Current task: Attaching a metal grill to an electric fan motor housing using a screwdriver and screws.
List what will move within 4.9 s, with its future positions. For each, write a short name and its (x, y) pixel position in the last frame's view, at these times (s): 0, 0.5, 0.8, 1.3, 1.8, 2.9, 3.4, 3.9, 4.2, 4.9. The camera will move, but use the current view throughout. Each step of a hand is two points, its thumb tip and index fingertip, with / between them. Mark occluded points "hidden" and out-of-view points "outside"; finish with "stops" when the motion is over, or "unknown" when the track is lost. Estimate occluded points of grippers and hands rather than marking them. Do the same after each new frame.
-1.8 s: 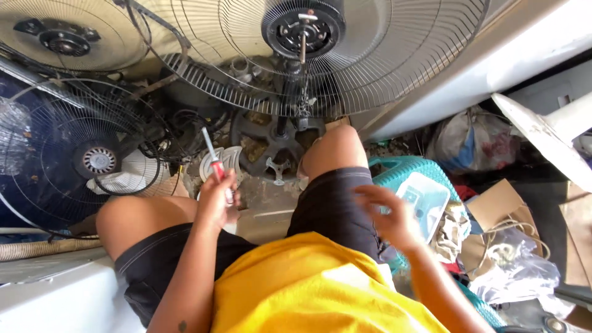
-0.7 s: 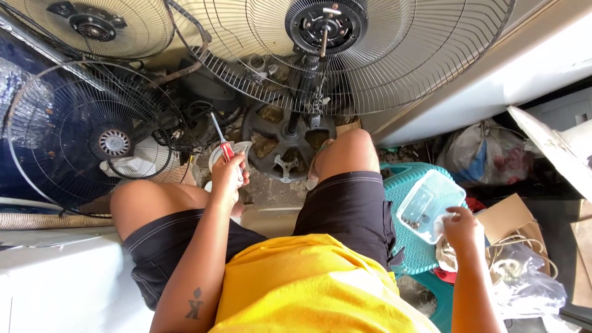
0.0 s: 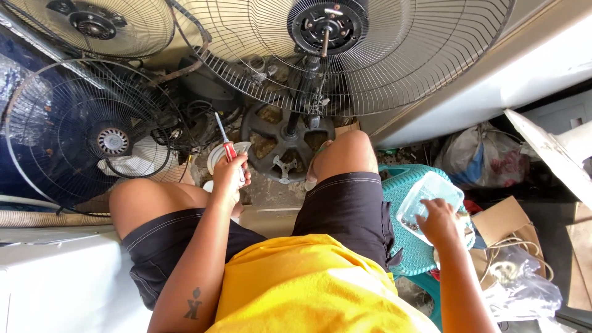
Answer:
red-handled screwdriver: (228, 148) (229, 147) (230, 147) (231, 146) (230, 147) (248, 150) (254, 151) stops
left hand: (247, 152)/(242, 158) (248, 153)/(243, 157) (249, 154)/(244, 158) (249, 153)/(245, 158) (249, 153)/(245, 158) (260, 164)/(253, 167) (263, 163)/(256, 164) (261, 161)/(254, 162) (263, 158)/(256, 165) (263, 158)/(255, 166)
right hand: (418, 216)/(419, 203) (407, 224)/(408, 215) (408, 225)/(406, 214) (404, 222)/(405, 217) (410, 220)/(412, 217) (275, 119)/(276, 108) (285, 113)/(285, 104) (295, 102)/(290, 98) (288, 110)/(285, 103) (274, 122)/(272, 113)

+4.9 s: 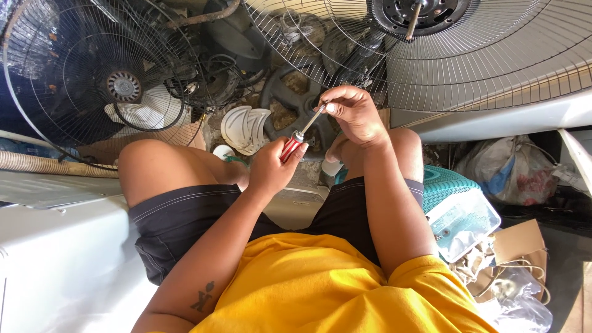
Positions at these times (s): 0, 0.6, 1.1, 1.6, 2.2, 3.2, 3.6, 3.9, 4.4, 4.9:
small metal screw: (325, 105) (326, 102) (327, 101) (325, 103) (324, 102) (319, 103) (328, 116) (334, 114) (320, 92) (323, 110)
left hand: (306, 148)/(293, 154) (308, 147)/(293, 152) (307, 147)/(293, 151) (308, 147)/(293, 152) (306, 146)/(293, 151) (305, 147)/(293, 150) (312, 154)/(298, 159) (316, 151)/(300, 158) (312, 146)/(300, 158) (313, 152)/(305, 160)
right hand: (325, 107)/(326, 97) (329, 105)/(328, 94) (329, 106)/(328, 93) (328, 107)/(325, 96) (327, 105)/(323, 96) (321, 107)/(320, 101) (327, 123)/(324, 118) (334, 120)/(329, 110) (340, 113)/(331, 98) (322, 99)/(316, 102)

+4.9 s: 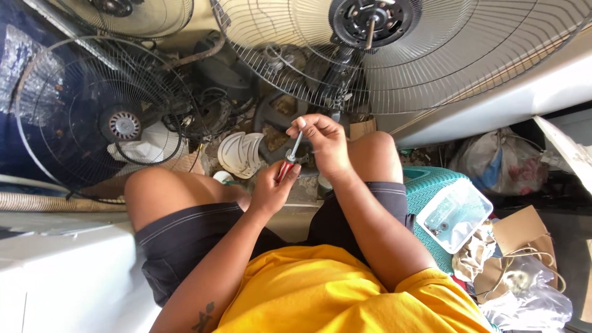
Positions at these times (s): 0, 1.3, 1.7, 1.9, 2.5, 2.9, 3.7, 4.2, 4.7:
red-handled screwdriver: (290, 158) (364, 120) (364, 118) (362, 119) (348, 116) (347, 116) (348, 105) (350, 102) (353, 100)
small metal screw: (302, 129) (386, 75) (380, 73) (376, 73) (357, 71) (353, 69) (356, 55) (360, 51) (363, 49)
left hand: (300, 168)/(295, 176) (245, 63)/(206, 38) (241, 40)/(245, 30) (239, 37)/(243, 29) (240, 39)/(243, 31) (244, 42)/(246, 36) (241, 40)/(242, 33) stops
right hand: (299, 120)/(295, 123) (362, 133)/(360, 124) (359, 130)/(361, 122) (358, 129)/(359, 121) (344, 127)/(346, 121) (342, 124)/(343, 120) (342, 113)/(345, 112) (346, 108)/(348, 107) (350, 106)/(348, 106)

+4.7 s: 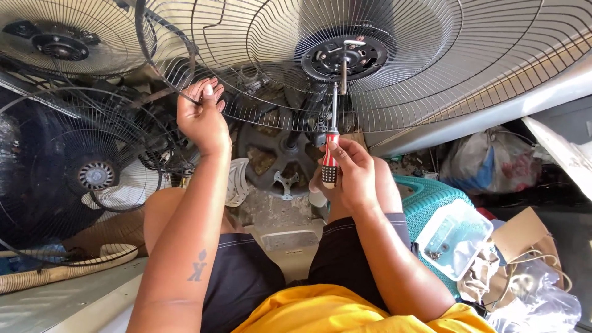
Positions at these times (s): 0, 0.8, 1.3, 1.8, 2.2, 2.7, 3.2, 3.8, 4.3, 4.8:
right hand: (330, 146)/(328, 143) (333, 142)/(332, 141) (333, 139)/(331, 138) (350, 134)/(328, 134) (332, 141)/(330, 131) (340, 133)/(318, 134) (342, 129)/(319, 132) (349, 125)/(321, 130) (350, 129)/(328, 139) (347, 137)/(328, 142)

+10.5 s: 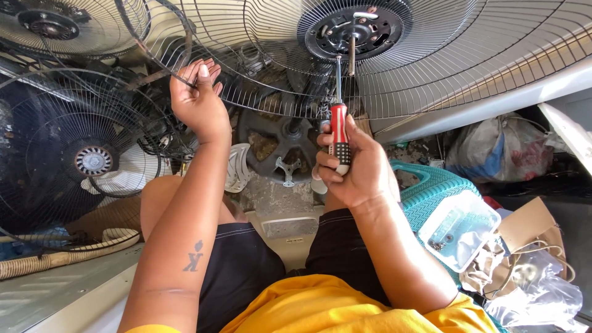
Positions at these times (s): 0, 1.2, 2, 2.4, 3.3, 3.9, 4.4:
red-handled screwdriver: (339, 113) (339, 111) (339, 110) (339, 111) (338, 115) (291, 188) (329, 163)
left hand: (204, 69)/(198, 64) (205, 68)/(198, 63) (203, 66)/(197, 60) (204, 66)/(198, 61) (204, 64)/(197, 58) (206, 60)/(200, 55) (266, 184)/(266, 168)
right hand: (350, 118)/(331, 125) (352, 112)/(342, 130) (347, 111)/(330, 121) (346, 114)/(335, 127) (348, 120)/(337, 130) (294, 193)/(291, 195) (316, 192)/(316, 179)

